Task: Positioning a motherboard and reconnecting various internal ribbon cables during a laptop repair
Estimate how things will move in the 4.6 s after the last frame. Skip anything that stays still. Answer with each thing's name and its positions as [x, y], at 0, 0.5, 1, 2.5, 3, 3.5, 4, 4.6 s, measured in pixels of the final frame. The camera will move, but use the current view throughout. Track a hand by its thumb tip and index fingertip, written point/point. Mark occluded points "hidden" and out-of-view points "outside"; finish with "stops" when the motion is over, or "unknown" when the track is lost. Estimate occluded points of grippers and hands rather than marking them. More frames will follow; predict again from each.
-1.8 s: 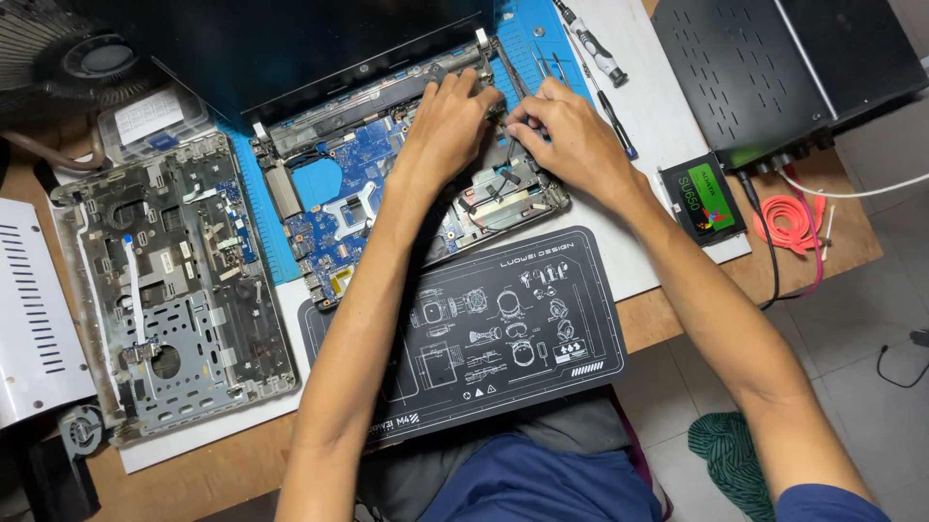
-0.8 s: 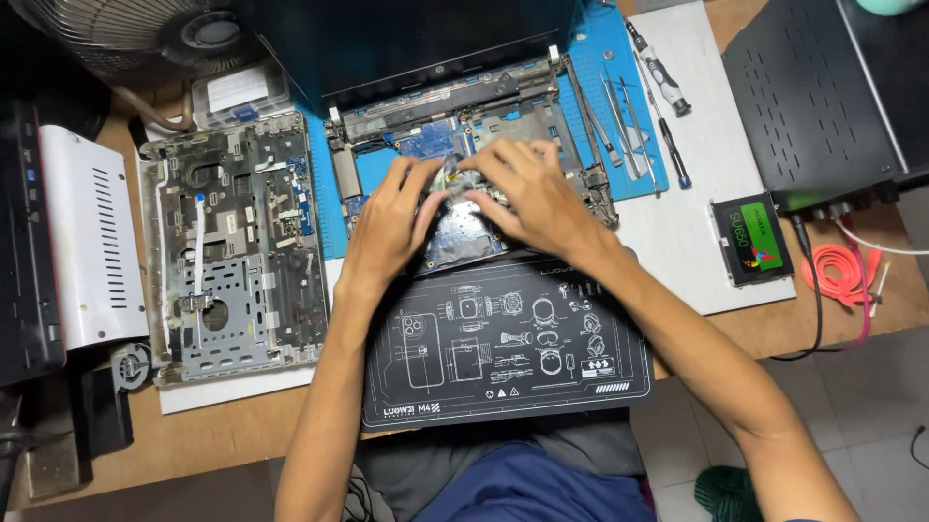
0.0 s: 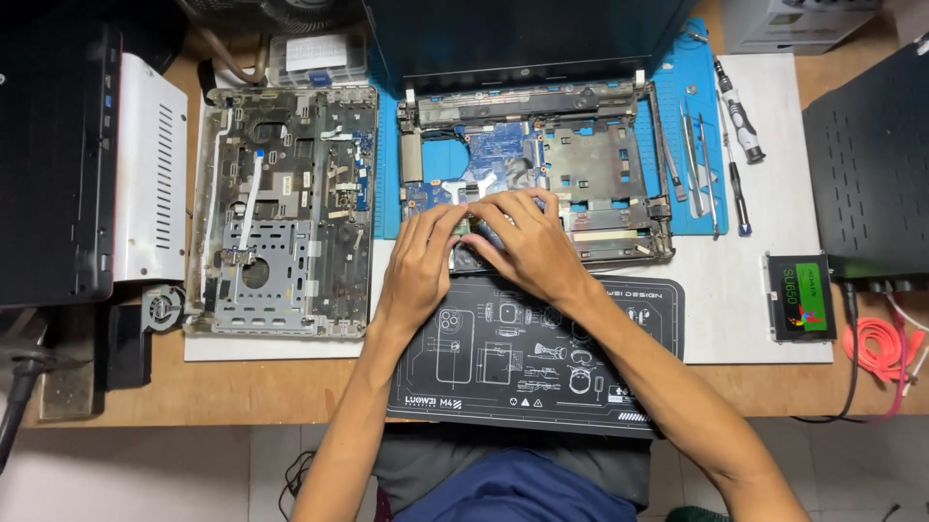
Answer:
small green and white Wi-Fi card: [462, 228] [476, 203] [446, 226] [438, 227] [424, 230] hidden hidden hidden
left hand: [455, 234]/[466, 208] [414, 227]/[426, 194] [401, 227]/[416, 196] [410, 236]/[433, 213] [399, 236]/[415, 204] [401, 236]/[418, 205] [406, 237]/[427, 206] [406, 238]/[431, 216]
right hand: [468, 236]/[466, 212] [486, 222]/[488, 196] [461, 237]/[460, 210] [452, 250]/[448, 233] [440, 277]/[434, 235] stops

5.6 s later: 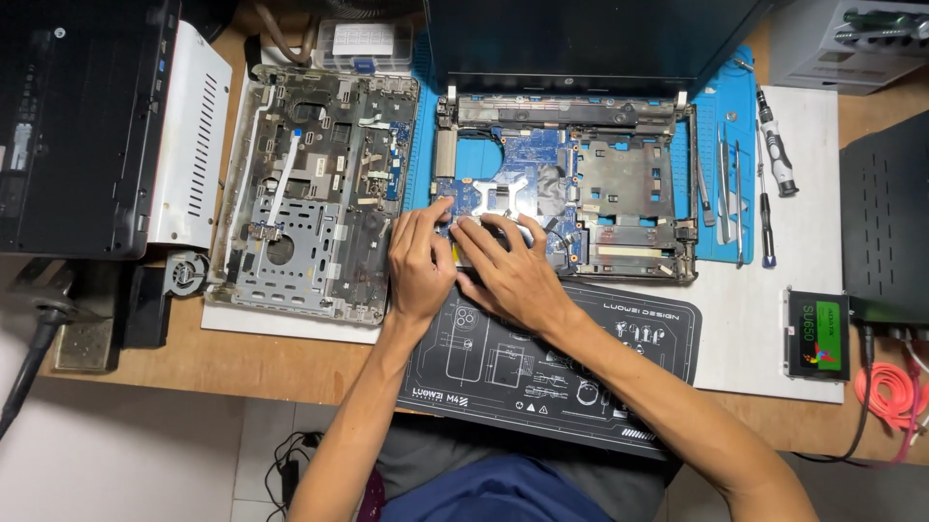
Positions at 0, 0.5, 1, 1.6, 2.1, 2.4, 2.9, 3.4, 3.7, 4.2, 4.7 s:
black flat pry tool: [701, 178] [701, 178] [701, 178] [701, 178] [701, 178] [712, 185] [771, 171] [797, 189] [805, 236] [776, 248] [793, 239]
left hand: [429, 230]/[452, 204] [431, 229]/[456, 204] [433, 229]/[460, 208] [439, 229]/[467, 216] [446, 233]/[474, 223] [446, 235]/[475, 225] [466, 240]/[491, 224] [661, 293]/[659, 274] [653, 280]/[651, 274] stops
right hand: [460, 270]/[457, 230] [458, 269]/[456, 234] [459, 272]/[455, 231] [473, 275]/[475, 239] [723, 171]/[718, 160] [705, 198]/[713, 173] [779, 172]/[807, 157] [793, 187]/[775, 183] [801, 231]/[796, 223] [757, 238]/[759, 240] [780, 230]/[782, 229]

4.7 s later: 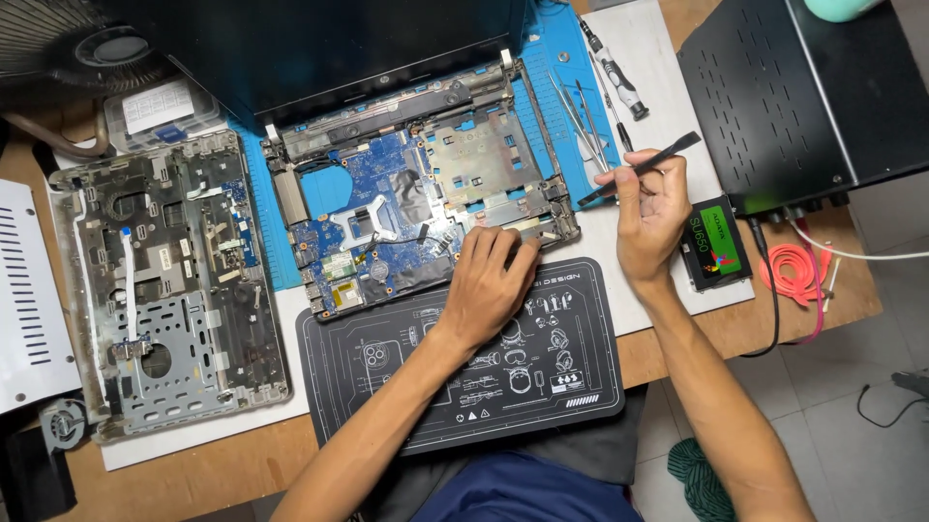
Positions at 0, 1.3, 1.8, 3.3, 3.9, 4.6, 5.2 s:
black flat pry tool: [639, 170] [615, 197] [621, 199] [603, 208] [606, 208] [601, 220] [620, 223]
right hand: [624, 165]/[628, 163] [589, 202]/[604, 199] [596, 200]/[611, 199] [570, 213]/[585, 212] [574, 214]/[591, 214] [565, 223]/[587, 224] [578, 225]/[597, 226]

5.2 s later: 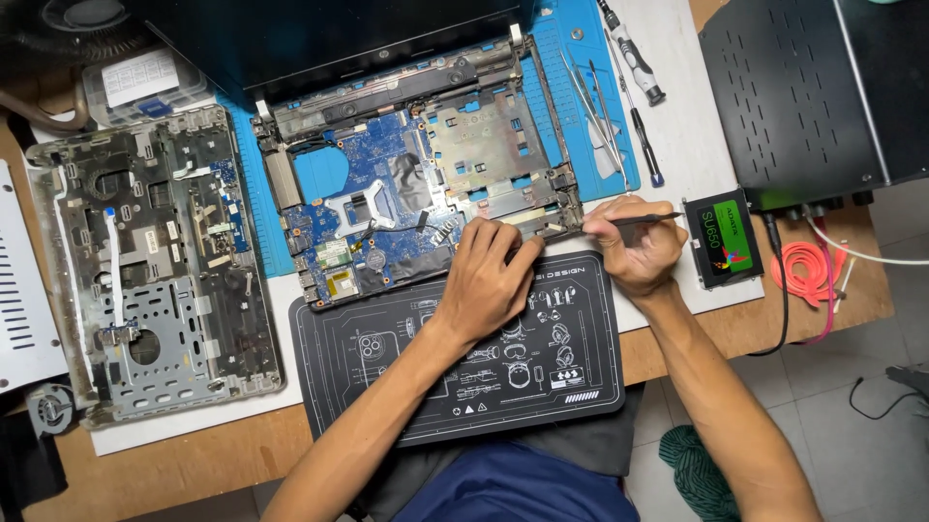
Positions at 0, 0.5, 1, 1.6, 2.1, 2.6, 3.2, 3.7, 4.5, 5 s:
black flat pry tool: [631, 220] [604, 226] [600, 231] [600, 228] [599, 232] [598, 225] [596, 231] [599, 231] [595, 230] [614, 224]
thin black antenna cable: [555, 238] [549, 239] [540, 243] [538, 243] [533, 245] [525, 247] stops
left hand: [528, 255]/[536, 244] [526, 258]/[532, 248] [512, 257]/[516, 257] [509, 256]/[511, 257] [496, 265]/[502, 259] [475, 261]/[484, 256] [480, 266]/[486, 264] stops
right hand: [586, 220]/[606, 221] [568, 226]/[589, 226] [561, 234]/[584, 230] [563, 229]/[586, 227] [561, 231]/[583, 231] [563, 223]/[585, 225] [554, 234]/[576, 233] [556, 234]/[579, 234] [557, 229]/[579, 232] [576, 224]/[594, 225]

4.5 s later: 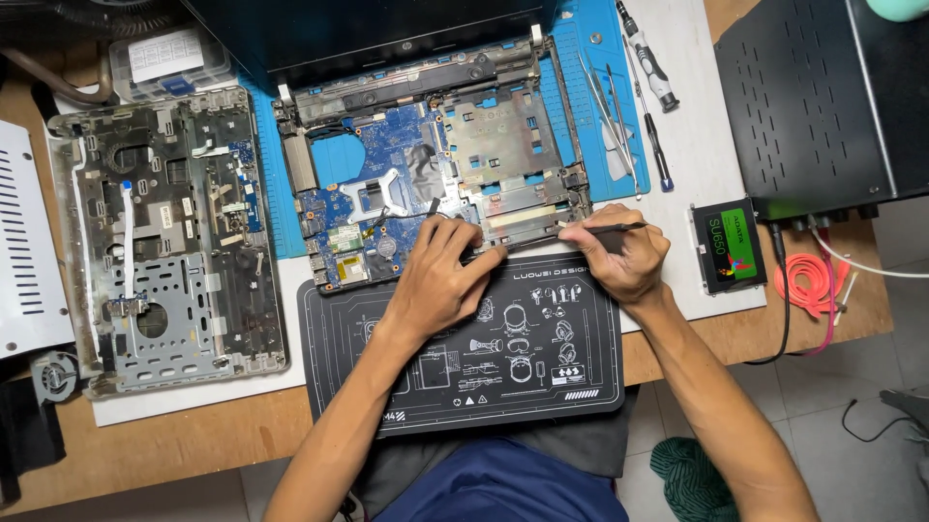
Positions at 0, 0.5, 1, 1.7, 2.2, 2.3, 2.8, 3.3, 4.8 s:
black flat pry tool: [605, 228] [624, 223] [610, 224] [617, 223] [615, 227] [614, 227] [614, 227] [606, 231] [583, 255]
right hand: [568, 226]/[589, 229] [587, 221]/[604, 223] [575, 223]/[592, 224] [583, 224]/[597, 224] [581, 226]/[596, 226] [578, 227]/[593, 227] [578, 228]/[593, 227] [559, 231]/[586, 228] [538, 251]/[561, 248]

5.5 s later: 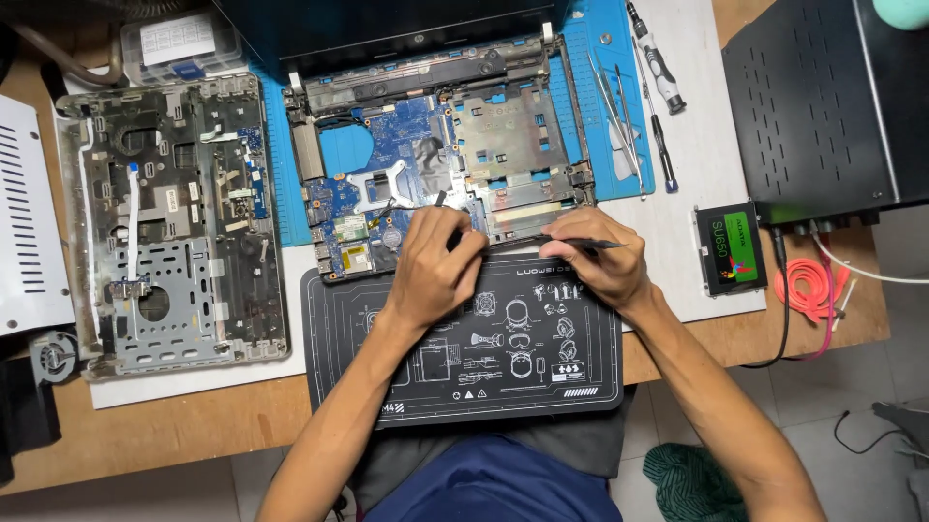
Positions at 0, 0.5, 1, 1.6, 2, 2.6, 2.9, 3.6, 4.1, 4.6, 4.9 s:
black flat pry tool: [581, 242] [583, 235] [577, 217] [569, 238] [558, 248] [554, 257] [566, 242] [551, 250] stops
thin black antenna cable: [518, 241] [515, 242] [512, 242] [508, 243] [506, 243] [502, 244] [504, 242] [501, 244] [499, 245] stops
left hand: [473, 242]/[479, 248] [473, 240]/[473, 254] [467, 238]/[470, 251] [469, 239]/[473, 251] [469, 237]/[472, 253] [469, 235]/[475, 251] [469, 234]/[476, 249] [471, 235]/[475, 251] [469, 233]/[475, 250] [444, 238]/[462, 251] [443, 242]/[461, 257]
right hand: [538, 244]/[550, 240] [538, 238]/[551, 236] [545, 219]/[544, 211] [532, 241]/[533, 238] [526, 247]/[527, 243] [519, 251]/[520, 248] [529, 240]/[529, 237] [517, 249]/[519, 245] [515, 251]/[516, 245] stops

